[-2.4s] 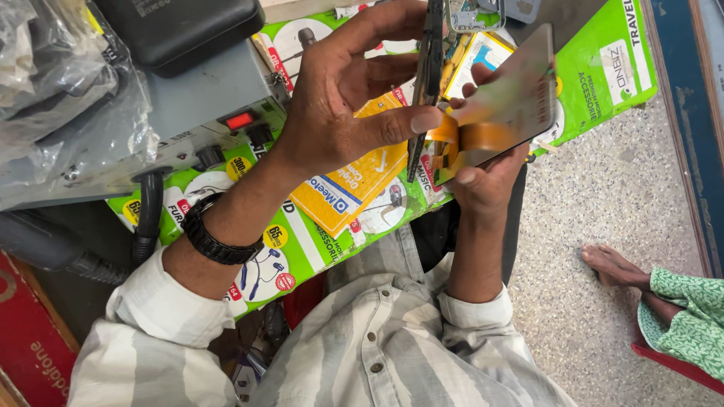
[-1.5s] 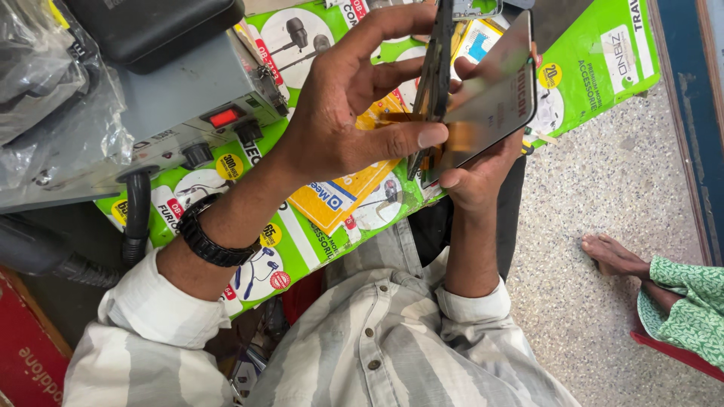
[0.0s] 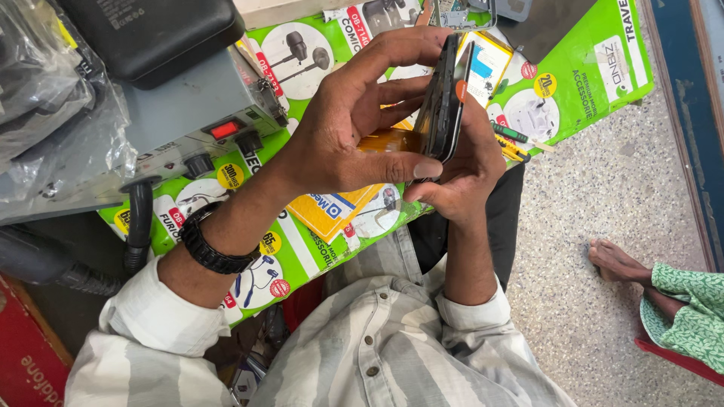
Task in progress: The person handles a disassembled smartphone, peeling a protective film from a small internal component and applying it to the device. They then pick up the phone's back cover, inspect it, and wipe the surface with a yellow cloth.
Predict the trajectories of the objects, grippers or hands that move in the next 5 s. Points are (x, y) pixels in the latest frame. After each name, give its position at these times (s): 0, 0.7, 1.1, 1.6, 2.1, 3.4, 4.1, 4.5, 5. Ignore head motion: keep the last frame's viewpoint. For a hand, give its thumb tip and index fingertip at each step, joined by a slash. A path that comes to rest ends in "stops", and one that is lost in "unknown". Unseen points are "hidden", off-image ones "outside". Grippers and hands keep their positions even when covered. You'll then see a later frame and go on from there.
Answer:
black phone mid-frame with silver plate: (437, 99) (444, 117) (439, 136) (431, 134) (427, 129) (373, 140) (370, 192) stops
phone display panel with orange flex cable: (456, 99) (473, 118) (474, 132) (466, 129) (493, 117) (491, 102) (417, 137) (410, 145) (439, 139)
left hand: (426, 177)/(431, 67) (440, 189)/(438, 69) (462, 199)/(431, 87) (461, 194)/(418, 86) (457, 184)/(409, 75) (399, 87)/(365, 41) (416, 96)/(447, 64) (420, 92)/(425, 74) (424, 96)/(425, 77)
right hand: (414, 199)/(459, 100) (425, 195)/(474, 105) (443, 165)/(449, 81) (430, 175)/(444, 77) (454, 178)/(465, 72) (511, 127)/(498, 77) (440, 158)/(423, 110) (434, 161)/(418, 116) (478, 151)/(452, 93)

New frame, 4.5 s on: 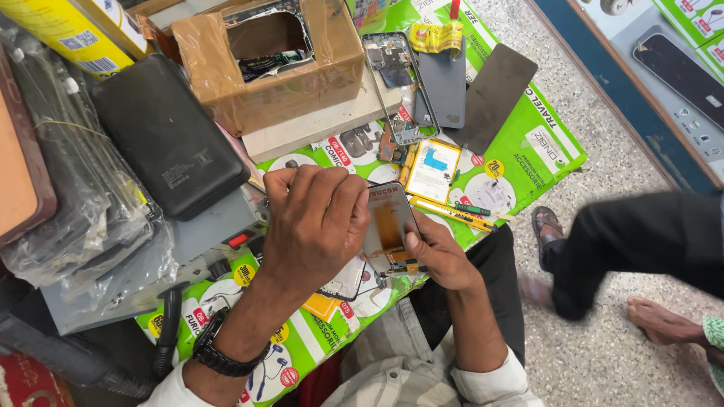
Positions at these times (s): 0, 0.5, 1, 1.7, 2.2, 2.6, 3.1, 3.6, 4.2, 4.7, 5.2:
black phone mid-frame with silver plate: (345, 269) (345, 269) (345, 269) (345, 269) (346, 241) (346, 235) (335, 239) (303, 276) (318, 244) (307, 224) (268, 227)
phone display panel with orange flex cable: (391, 228) (406, 220) (415, 215) (444, 191) (458, 192) (460, 192) (454, 194) (450, 191) (452, 193) (459, 205) (408, 217)
left hand: (364, 194)/(360, 184) (368, 196)/(361, 185) (333, 175)/(334, 163) (363, 212)/(326, 163) (358, 229)/(324, 168) (367, 212)/(366, 187) (324, 228)/(354, 146) (308, 245)/(355, 183) (321, 173)/(339, 150) (257, 192)/(318, 142) (282, 245)/(307, 141)
right hand: (411, 238)/(395, 205) (435, 224)/(410, 185) (447, 223)/(419, 184) (480, 192)/(434, 161) (492, 202)/(459, 162) (492, 202)/(458, 160) (492, 203)/(454, 163) (486, 202)/(445, 163) (490, 201)/(451, 160) (458, 241)/(465, 175) (392, 270)/(463, 195)

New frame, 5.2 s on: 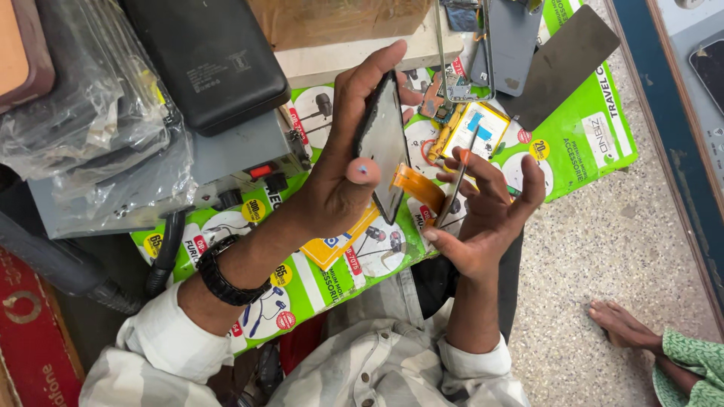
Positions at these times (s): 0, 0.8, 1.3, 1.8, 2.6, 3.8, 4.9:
black phone mid-frame with silver plate: (382, 147) (379, 135) (393, 151) (401, 160) (422, 166) (399, 153) (388, 152)
phone display panel with orange flex cable: (458, 175) (464, 169) (465, 164) (450, 151) (437, 166) (406, 154) (391, 147)
left hand: (355, 175)/(389, 48) (396, 193)/(393, 79) (416, 220)/(407, 100) (427, 233)/(419, 107) (439, 263)/(435, 115) (389, 157)/(394, 71) (365, 111)/(345, 85)
right hand: (423, 229)/(530, 165) (431, 225)/(543, 148) (426, 225)/(542, 155) (407, 198)/(512, 153) (418, 217)/(451, 160) (435, 254)/(475, 167) (427, 205)/(443, 191)

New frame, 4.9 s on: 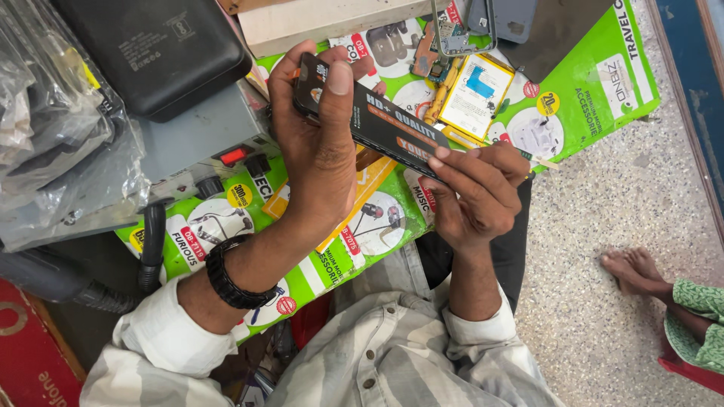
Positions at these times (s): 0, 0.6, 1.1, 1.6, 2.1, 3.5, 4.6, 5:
black phone mid-frame with silver plate: (371, 124) (373, 122) (385, 131) (398, 140) (399, 147) (422, 130) (441, 204) (443, 216)
phone display panel with orange flex cable: (373, 118) (376, 115) (388, 125) (399, 134) (400, 143) (418, 142) (440, 210) (440, 232)
left hand: (339, 80)/(315, 49) (352, 87)/(317, 55) (275, 70)/(317, 48) (280, 66)/(345, 39) (285, 66)/(330, 71) (356, 114)/(357, 53) (445, 216)/(445, 193) (434, 232)/(449, 220)
right hand: (419, 179)/(435, 163) (422, 181)/(426, 156) (447, 211)/(482, 173) (440, 216)/(468, 199) (436, 238)/(445, 196) (467, 178)/(482, 152) (477, 212)/(496, 198) (484, 231)/(494, 215)

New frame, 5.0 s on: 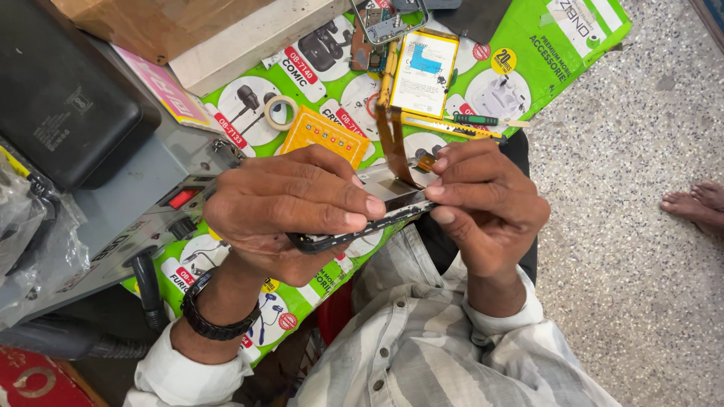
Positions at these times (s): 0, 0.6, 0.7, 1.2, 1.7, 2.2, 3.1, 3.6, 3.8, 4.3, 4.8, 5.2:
black phone mid-frame with silver plate: (371, 208) (385, 206) (382, 206) (386, 204) (362, 184) (368, 182) (367, 189) (366, 219) (364, 224) (366, 229) (343, 236) (334, 234)
phone display panel with orange flex cable: (371, 225) (384, 222) (382, 222) (386, 216) (361, 189) (367, 193) (366, 194) (366, 228) (364, 236) (363, 248) (336, 237) (327, 235)
left hand: (357, 227)/(353, 216) (362, 228)/(369, 218) (357, 227)/(363, 216) (364, 209)/(367, 208) (366, 190)/(347, 168) (361, 180)/(335, 160) (358, 166)/(340, 144) (354, 228)/(332, 209) (353, 237)/(329, 220) (352, 244)/(330, 229) (338, 161)/(340, 136) (339, 174)/(336, 144)
right hand: (429, 211)/(437, 192) (424, 204)/(427, 206) (440, 201)/(432, 205) (399, 212)/(427, 202) (450, 194)/(425, 184) (444, 200)/(422, 198) (434, 193)/(415, 195) (404, 232)/(434, 215) (405, 242)/(428, 224) (408, 241)/(428, 240) (357, 343)/(373, 245) (349, 308)/(369, 258)

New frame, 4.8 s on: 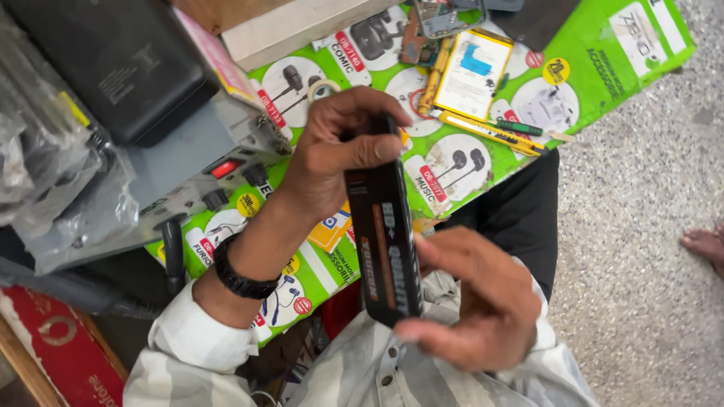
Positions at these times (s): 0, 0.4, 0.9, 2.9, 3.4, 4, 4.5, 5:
black phone mid-frame with silver plate: (390, 224) (380, 221) (400, 172) (409, 219) (363, 138) (370, 147) (374, 145) (377, 144)
phone display panel with orange flex cable: (382, 224) (372, 221) (391, 173) (402, 220) (355, 140) (366, 149) (368, 146) (373, 145)
crumpled yellow glue tube: hidden hidden hidden hidden hidden outside (555, 132) (493, 146)
left hand: (395, 147)/(399, 122) (394, 161)/(394, 130) (377, 100)/(378, 83) (441, 158)/(448, 139) (345, 56)/(364, 61) (366, 65)/(372, 75) (374, 65)/(375, 74) (384, 68)/(378, 76)
right hand: (393, 333)/(419, 237) (383, 297)/(412, 250) (406, 218)/(431, 203) (501, 91)/(507, 77) unknown

